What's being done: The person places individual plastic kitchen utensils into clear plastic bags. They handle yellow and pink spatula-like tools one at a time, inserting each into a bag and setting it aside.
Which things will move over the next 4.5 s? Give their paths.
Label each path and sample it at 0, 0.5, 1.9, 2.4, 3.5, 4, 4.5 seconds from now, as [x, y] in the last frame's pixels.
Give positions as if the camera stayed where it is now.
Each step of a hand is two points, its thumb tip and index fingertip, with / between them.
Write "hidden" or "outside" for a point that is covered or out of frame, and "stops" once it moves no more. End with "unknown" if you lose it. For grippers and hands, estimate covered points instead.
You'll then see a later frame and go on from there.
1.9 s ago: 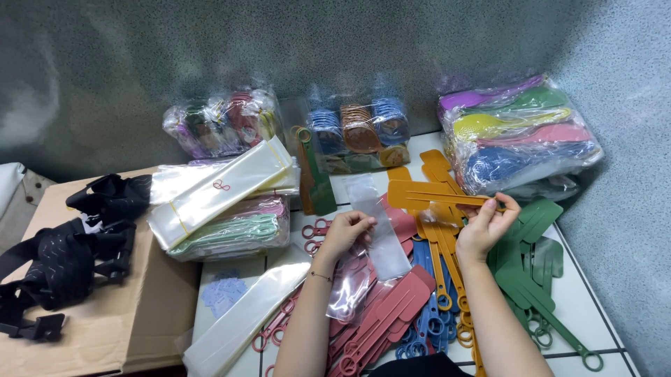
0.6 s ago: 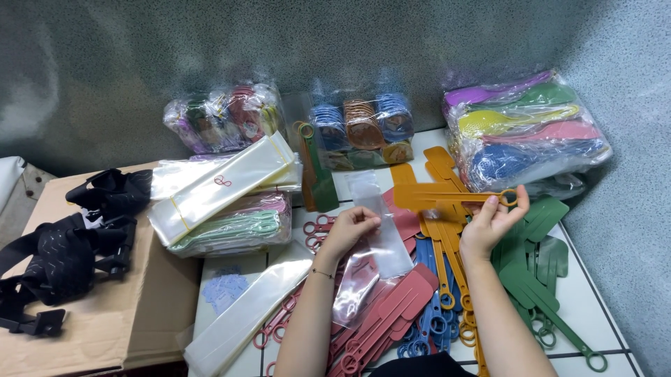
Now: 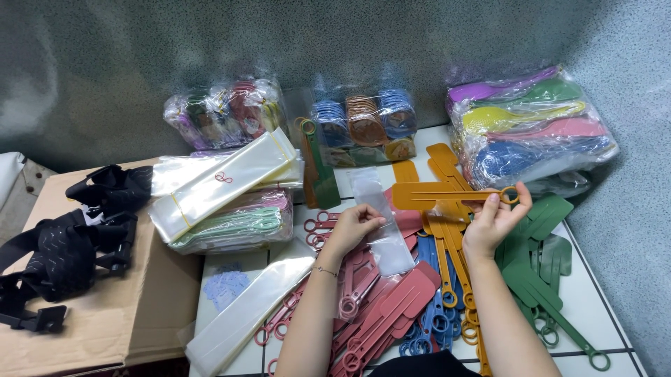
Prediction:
orange plastic spatula: [451, 196] [450, 198] [432, 214] [423, 223] [410, 189] [383, 194] [387, 195]
clear plastic bag: [356, 272] [356, 271] [367, 264] [379, 260] [360, 179] [369, 187] [379, 192]
left hand: [385, 223]/[381, 218] [384, 222]/[382, 223] [384, 227]/[387, 226] [384, 236]/[390, 234] [319, 211]/[347, 188] [335, 188]/[331, 190] [360, 193]/[356, 186]
right hand: [498, 200]/[521, 190] [496, 199]/[519, 188] [470, 200]/[483, 188] [462, 202]/[473, 187] [447, 199]/[447, 196] [423, 216]/[415, 213] [428, 208]/[419, 196]

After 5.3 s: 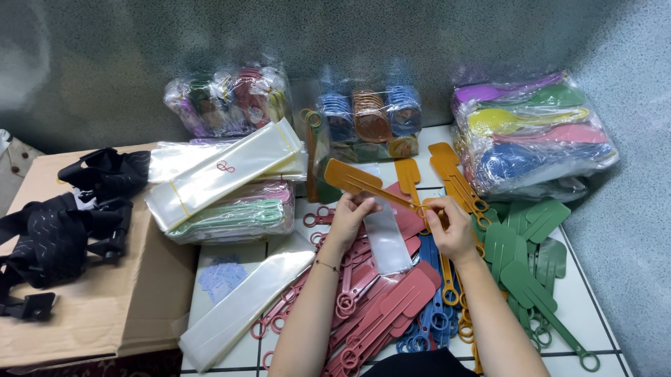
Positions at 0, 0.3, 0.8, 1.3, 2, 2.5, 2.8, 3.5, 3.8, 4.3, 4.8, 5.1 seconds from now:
clear plastic bag: [375, 192] [371, 195] [370, 193] [369, 195] [370, 192] [369, 193] [369, 192] [368, 190] [368, 190] [368, 195] [386, 190] [389, 194]
left hand: [372, 201]/[367, 188] [342, 185]/[347, 180] [355, 190]/[361, 187] [355, 190]/[360, 189] [367, 194]/[374, 189] [367, 195]/[374, 191] [367, 195]/[374, 191] [371, 197]/[376, 193] [371, 196]/[376, 191] [354, 188]/[309, 179] [330, 189]/[305, 176] [383, 208]/[372, 172]
right hand: [429, 209]/[427, 207] [422, 210]/[422, 211] [427, 211]/[422, 206] [420, 218]/[426, 195] [413, 223]/[421, 193] [411, 224]/[417, 199] [409, 227]/[414, 201] [414, 224]/[414, 200] [412, 223]/[414, 199] [424, 212]/[414, 208] [442, 202]/[437, 198] [437, 204]/[434, 199]

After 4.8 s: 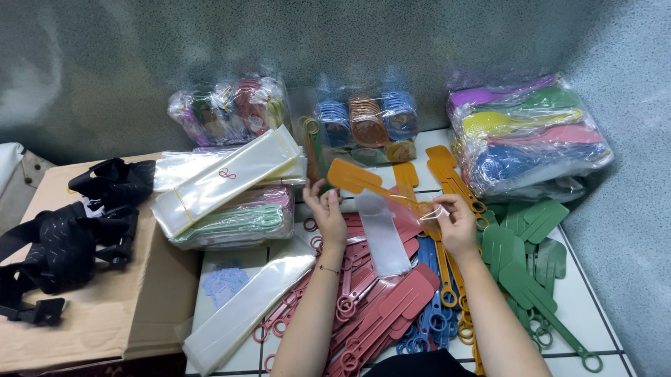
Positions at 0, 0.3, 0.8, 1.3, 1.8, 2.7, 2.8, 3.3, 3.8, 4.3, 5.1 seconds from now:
orange plastic spatula: [380, 191] [384, 196] [374, 206] [368, 204] [384, 195] [405, 189] [408, 190] [404, 188] [324, 157] [323, 159] [335, 153]
clear plastic bag: [386, 194] [389, 197] [381, 208] [375, 205] [395, 199] [418, 198] [420, 198] [418, 194] [321, 149] [321, 152] [337, 147]
left hand: [331, 193]/[306, 181] [383, 212]/[371, 176] [369, 207]/[381, 185] [365, 204]/[375, 182] [366, 205]/[376, 181] [382, 213]/[380, 189] [383, 212]/[380, 188] [389, 213]/[379, 191] [336, 196]/[331, 183] [341, 197]/[322, 183] [354, 204]/[346, 189]
right hand: [441, 205]/[436, 201] [436, 207]/[433, 201] [422, 219]/[422, 203] [422, 218]/[419, 202] [432, 208]/[420, 211] [456, 202]/[433, 214] [458, 199]/[432, 210] [485, 215]/[442, 203] [484, 209]/[441, 194] [476, 205]/[440, 194] [455, 204]/[438, 196]

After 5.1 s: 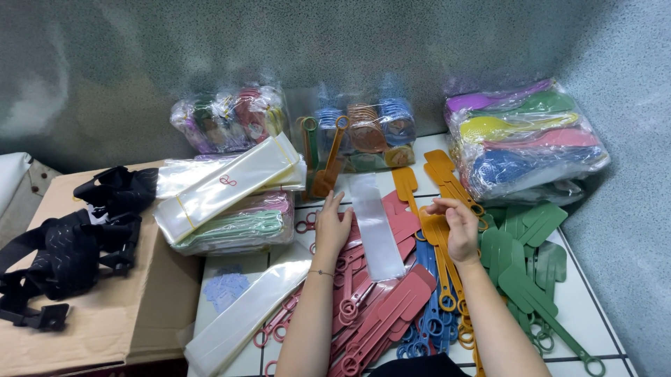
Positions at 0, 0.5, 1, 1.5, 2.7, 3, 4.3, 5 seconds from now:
orange plastic spatula: [331, 159] [335, 167] [319, 159] [335, 169] [314, 167] stops
clear plastic bag: [333, 153] [338, 160] [317, 153] [334, 162] [312, 160] stops
clear plastic bag: [375, 230] [375, 230] [375, 230] [375, 230] [375, 230] [375, 230] [367, 200] [364, 190]
left hand: [351, 209]/[343, 194] [346, 206]/[329, 194] [340, 200]/[317, 193] [339, 205]/[332, 201] [356, 204]/[358, 193] [386, 231]/[376, 207] [373, 218]/[340, 187] [370, 208]/[367, 201]
right hand: [449, 208]/[432, 200] [447, 208]/[431, 200] [445, 207]/[431, 200] [444, 207]/[430, 200] [446, 208]/[432, 201] [445, 208]/[431, 201] [402, 231]/[404, 232] [414, 217]/[430, 198]

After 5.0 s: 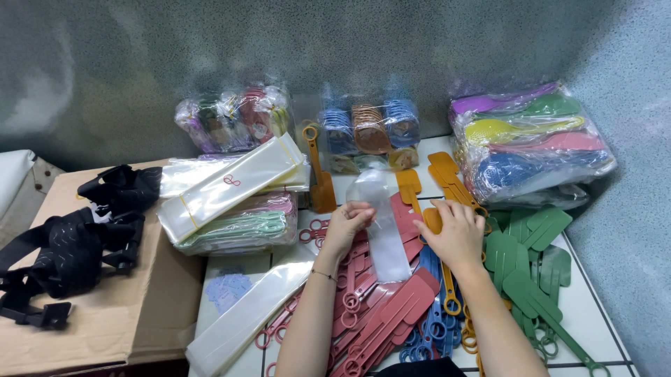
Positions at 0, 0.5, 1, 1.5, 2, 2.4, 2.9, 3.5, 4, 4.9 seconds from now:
clear plastic bag: [369, 195] [351, 194] [355, 192] [354, 191] [353, 192] [353, 191] [356, 194] stops
orange plastic spatula: hidden hidden [481, 232] [430, 236] [432, 242] [425, 229] [427, 225] [432, 220] [427, 224] [424, 224]
left hand: [373, 211]/[370, 205] [361, 201]/[360, 200] [360, 201]/[359, 197] [357, 200]/[356, 196] [356, 201]/[354, 197] [354, 199]/[352, 197] [366, 204]/[362, 201] [368, 206]/[365, 201] [366, 205]/[360, 202] [358, 200]/[354, 203]
right hand: [417, 222]/[433, 202] [429, 215]/[442, 191] [461, 226]/[485, 217] [405, 242]/[418, 193] [417, 246]/[429, 230] [416, 233]/[417, 214] [418, 229]/[419, 211] [424, 223]/[428, 207] [418, 226]/[421, 210] [416, 227]/[416, 210]

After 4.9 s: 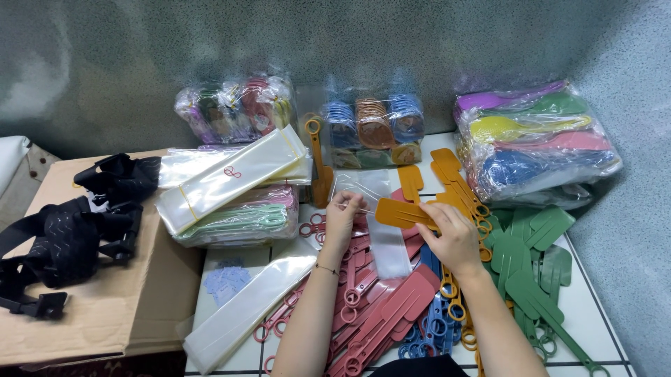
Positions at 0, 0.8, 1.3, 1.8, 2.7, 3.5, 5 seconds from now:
left hand: [359, 194]/[355, 198] [358, 191]/[361, 195] [354, 190]/[357, 190] [351, 191]/[351, 197] [358, 193]/[361, 199] [350, 192]/[347, 199] [374, 203]/[374, 203]

